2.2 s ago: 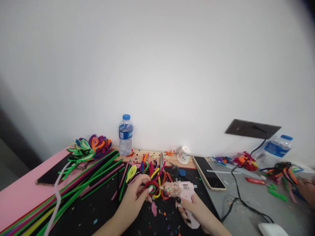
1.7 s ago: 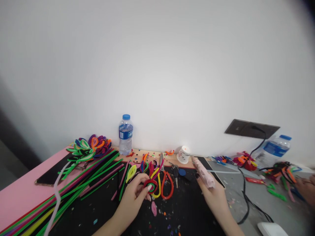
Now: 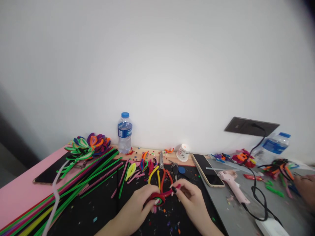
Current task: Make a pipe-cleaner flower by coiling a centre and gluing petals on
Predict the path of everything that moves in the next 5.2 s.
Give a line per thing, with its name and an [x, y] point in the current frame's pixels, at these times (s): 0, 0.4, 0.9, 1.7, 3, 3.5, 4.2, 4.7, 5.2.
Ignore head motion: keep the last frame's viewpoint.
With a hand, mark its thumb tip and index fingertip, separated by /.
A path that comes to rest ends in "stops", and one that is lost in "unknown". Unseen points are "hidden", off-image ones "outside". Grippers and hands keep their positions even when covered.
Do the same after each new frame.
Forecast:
left hand: [156, 199]/[162, 199] [159, 198]/[159, 198] [159, 200]/[158, 195] [158, 198]/[156, 200] [155, 189]/[152, 189] [156, 188]/[152, 190] [157, 191]/[154, 192] [158, 193]/[154, 193] [159, 194]/[155, 193]
right hand: [174, 188]/[172, 189] [175, 190]/[174, 195] [176, 191]/[175, 197] [175, 193]/[175, 198] [171, 196]/[169, 202] [168, 200]/[167, 209] [164, 204]/[165, 214] [162, 203]/[165, 214] [161, 207]/[163, 214]

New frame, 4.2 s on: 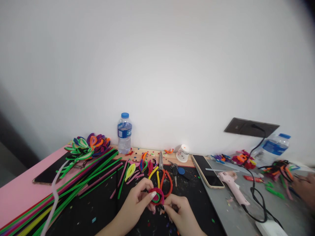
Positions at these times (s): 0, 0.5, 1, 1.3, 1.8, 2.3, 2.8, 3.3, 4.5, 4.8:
red and green pipe-cleaner coil: [157, 196] [158, 198] [159, 199] [159, 201] [160, 200] [161, 198] [162, 198] [160, 201] stops
left hand: [156, 191]/[153, 192] [157, 193]/[153, 194] [158, 195]/[155, 194] [159, 197]/[155, 196] [159, 197]/[156, 196] [158, 198]/[157, 192] [156, 195]/[155, 191] [157, 199]/[156, 196] stops

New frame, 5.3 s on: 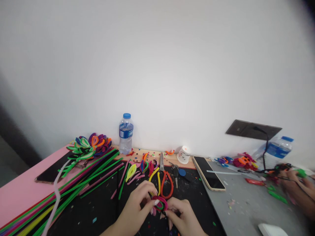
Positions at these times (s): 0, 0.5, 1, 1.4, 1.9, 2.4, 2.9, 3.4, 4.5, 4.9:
right hand: [162, 210]/[164, 218] [162, 209]/[164, 217] [162, 210]/[163, 217] [162, 210]/[162, 218] [164, 206]/[166, 212] stops

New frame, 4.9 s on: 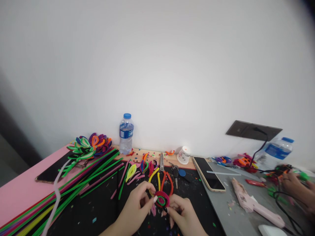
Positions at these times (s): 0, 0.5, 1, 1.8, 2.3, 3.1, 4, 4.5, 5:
red and green pipe-cleaner coil: [162, 199] [162, 200] [161, 201] [161, 201] [161, 201] [161, 200] [158, 205] [158, 206] [160, 209]
left hand: [155, 197]/[154, 195] [156, 199]/[154, 196] [155, 199]/[154, 197] [155, 200]/[154, 198] [155, 200]/[153, 198] [155, 199]/[154, 196] [157, 208]/[163, 201] [158, 209]/[166, 207] [158, 209]/[167, 212]
right hand: [162, 207]/[164, 213] [163, 206]/[164, 213] [162, 206]/[164, 213] [163, 206]/[164, 213] [163, 206]/[164, 213] [163, 206]/[165, 213] [164, 212]/[163, 218] stops

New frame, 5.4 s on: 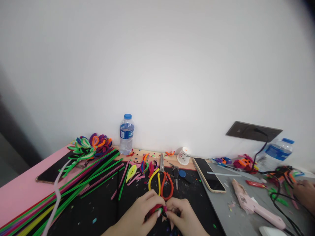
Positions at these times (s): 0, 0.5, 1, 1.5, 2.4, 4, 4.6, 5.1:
pink hot glue gun: [250, 203] [250, 203] [250, 203] [250, 203] [250, 203] hidden [244, 196] [225, 182]
red and green pipe-cleaner coil: [158, 210] [158, 208] [158, 208] [155, 203] [151, 194] [151, 192] stops
left hand: [159, 210]/[166, 215] [159, 209]/[166, 210] [156, 206]/[164, 207] [154, 202]/[162, 202] [153, 193]/[156, 189] [153, 191]/[154, 186] [153, 190]/[153, 184] [153, 188]/[152, 183]
right hand: [165, 214]/[166, 219] [165, 213]/[165, 217] [164, 212]/[165, 217] [165, 205]/[165, 209] [194, 183]/[195, 191] unknown

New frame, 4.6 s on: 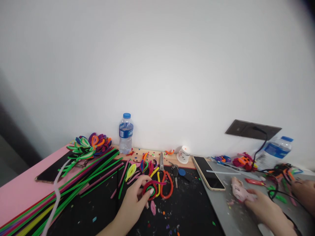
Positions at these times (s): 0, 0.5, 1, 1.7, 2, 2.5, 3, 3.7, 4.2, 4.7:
pink hot glue gun: [243, 194] [224, 180] [188, 196] [184, 195] [184, 196] [184, 195] [183, 195] [184, 195] stops
red and green pipe-cleaner coil: [150, 190] [150, 189] [153, 189] [156, 193] [156, 193] [156, 194] [155, 192] [154, 191] [153, 190] [151, 188]
left hand: [152, 188]/[152, 182] [153, 187]/[151, 182] [153, 188]/[151, 183] [156, 193]/[154, 188] [156, 193]/[154, 188] [157, 194]/[154, 190] [156, 192]/[154, 187] [154, 191]/[152, 186] [154, 189]/[152, 183] [151, 187]/[150, 181]
right hand: [245, 195]/[246, 193] [214, 181]/[210, 178] [182, 201]/[180, 201] [177, 199]/[178, 201] [177, 199]/[178, 203] [177, 200]/[176, 202] [177, 199]/[178, 203] stops

